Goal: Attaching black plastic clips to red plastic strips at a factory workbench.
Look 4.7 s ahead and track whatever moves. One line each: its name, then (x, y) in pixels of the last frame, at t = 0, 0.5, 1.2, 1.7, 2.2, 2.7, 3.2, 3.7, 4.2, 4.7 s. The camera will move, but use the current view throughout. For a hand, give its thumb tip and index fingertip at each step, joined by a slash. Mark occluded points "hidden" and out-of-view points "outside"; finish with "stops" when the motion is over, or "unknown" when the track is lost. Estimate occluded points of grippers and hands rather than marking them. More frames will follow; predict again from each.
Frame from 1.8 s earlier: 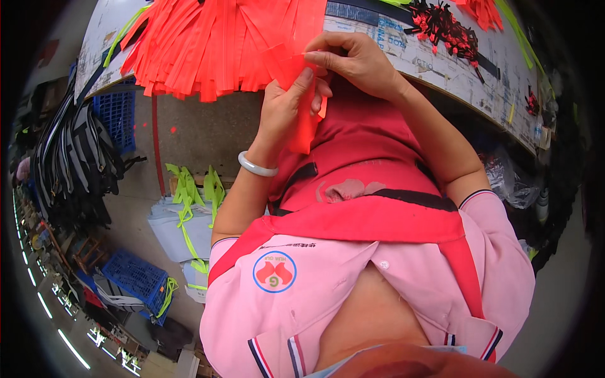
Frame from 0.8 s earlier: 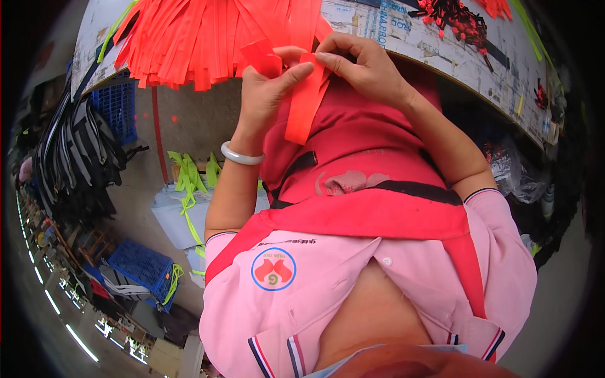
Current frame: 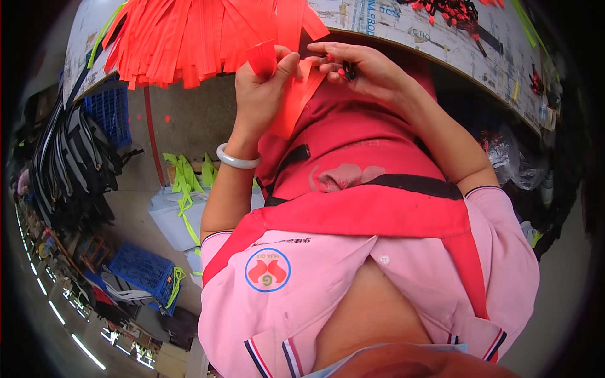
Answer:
red zipper strip: (296, 99) (294, 102) (301, 96) (306, 97) (305, 94) (297, 90) (311, 93) (312, 99) stops
red zipper strip: (262, 59) (257, 58) (261, 55) (279, 61) (282, 56) (259, 52) (248, 51) (251, 58) (249, 55) (248, 48)
black and red zipper clip: (344, 68) (329, 59) (338, 42) (331, 70) (329, 66) (313, 60) (301, 74) (305, 82) (307, 81) (307, 74)
left hand: (295, 57)/(301, 59) (293, 62)/(302, 58) (302, 53)/(309, 50) (312, 58)/(318, 54) (314, 53)/(320, 49) (299, 49)/(301, 41) (289, 52)/(302, 53) (293, 61)/(302, 61) (289, 60)/(300, 62) (291, 52)/(301, 56)
right hand: (329, 44)/(311, 49) (331, 58)/(310, 56) (344, 36)/(327, 38) (327, 37)/(318, 46) (322, 36)/(317, 44) (316, 49)/(313, 57) (317, 58)/(319, 58) (320, 66)/(322, 66) (318, 61)/(319, 63) (314, 54)/(313, 60)

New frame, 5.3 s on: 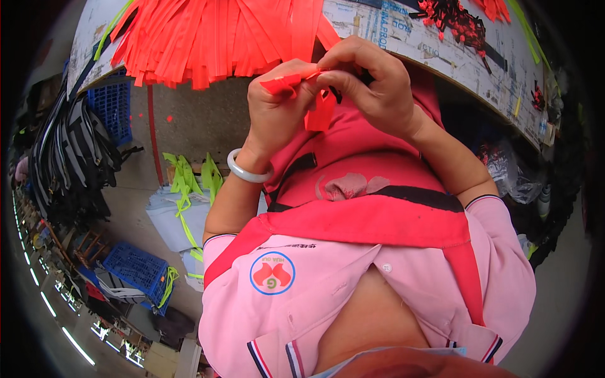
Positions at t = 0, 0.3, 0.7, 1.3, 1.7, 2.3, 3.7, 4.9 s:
red zipper strip: (320, 110) (320, 113) (321, 113) (321, 115) (318, 113) (311, 72) hidden hidden
red zipper strip: (280, 85) (279, 90) (291, 97) (301, 98) (302, 90) (246, 65) (280, 61) (298, 56)
black and red zipper clip: (335, 93) (333, 98) (334, 103) (333, 107) (330, 102) (313, 111) hidden hidden
left hand: (320, 81)/(322, 73) (319, 84)/(321, 77) (324, 90)/(330, 80) (324, 93)/(330, 86) (320, 88)/(327, 80) (295, 67)/(288, 60) (316, 68)/(317, 67) (327, 63)/(334, 55)
right hand: (325, 79)/(328, 67) (325, 83)/(325, 73) (327, 88)/(330, 77) (324, 94)/(328, 80) (324, 87)/(326, 76) (314, 103)/(306, 90) (328, 71)/(331, 67) (348, 54)/(333, 52)

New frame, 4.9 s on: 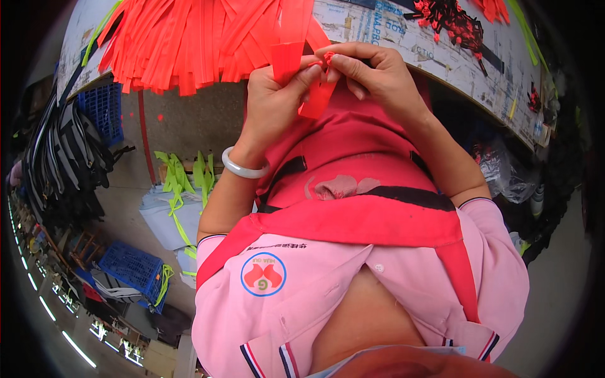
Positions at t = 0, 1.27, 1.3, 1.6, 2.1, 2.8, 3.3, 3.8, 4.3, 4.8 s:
red zipper strip: (318, 96) (312, 98) (312, 99) (307, 102) (307, 103) (315, 104) (314, 102) (309, 95) (316, 99) (309, 97)
red zipper strip: (286, 61) (264, 62) (264, 62) (267, 65) (273, 67) (269, 69) (272, 75) (288, 84) (293, 83) (295, 76)
black and red zipper clip: (328, 61) (318, 94) (318, 94) (320, 103) (322, 111) (309, 109) (316, 88) (317, 117) (311, 113) (313, 110)
left hand: (316, 69)/(324, 60) (295, 68)/(308, 66) (295, 68)/(308, 67) (300, 76)/(310, 75) (303, 88)/(310, 84) (298, 79)/(306, 81) (307, 87)/(313, 79) (310, 94)/(317, 84) (312, 90)/(319, 85) (308, 87)/(317, 78)
right hand: (338, 60)/(323, 57) (329, 75)/(325, 73) (326, 80)/(323, 76) (324, 84)/(326, 83) (325, 82)/(322, 86) (320, 87)/(322, 86) (317, 77)/(313, 70) (315, 94)/(317, 82) stops

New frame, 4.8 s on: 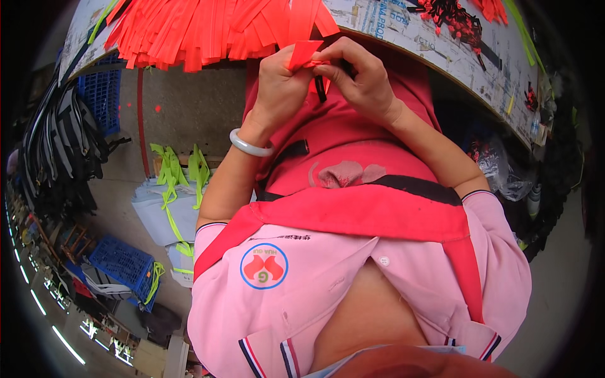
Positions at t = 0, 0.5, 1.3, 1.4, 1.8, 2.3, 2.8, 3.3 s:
red zipper strip: (316, 76) (309, 82) (268, 52) (275, 51) outside hidden hidden hidden
red zipper strip: (302, 54) (284, 45) (206, 36) (212, 37) (266, 80) (297, 72) (293, 52) (302, 76)
black and red zipper clip: (320, 86) (324, 80) (262, 84) (284, 82) outside stops
left hand: (315, 65)/(324, 57) (314, 55)/(316, 55) (218, 18)/(242, 24) (222, 18)/(247, 26) (234, 27)/(258, 28) (300, 40)/(317, 54) (293, 43)/(291, 36) (303, 61)/(303, 56)
right hand: (319, 69)/(323, 59) (320, 67)/(324, 59) (289, 31)/(292, 21) (283, 70)/(286, 59) outside (298, 32)/(292, 37) (310, 40)/(310, 40) (313, 62)/(318, 64)

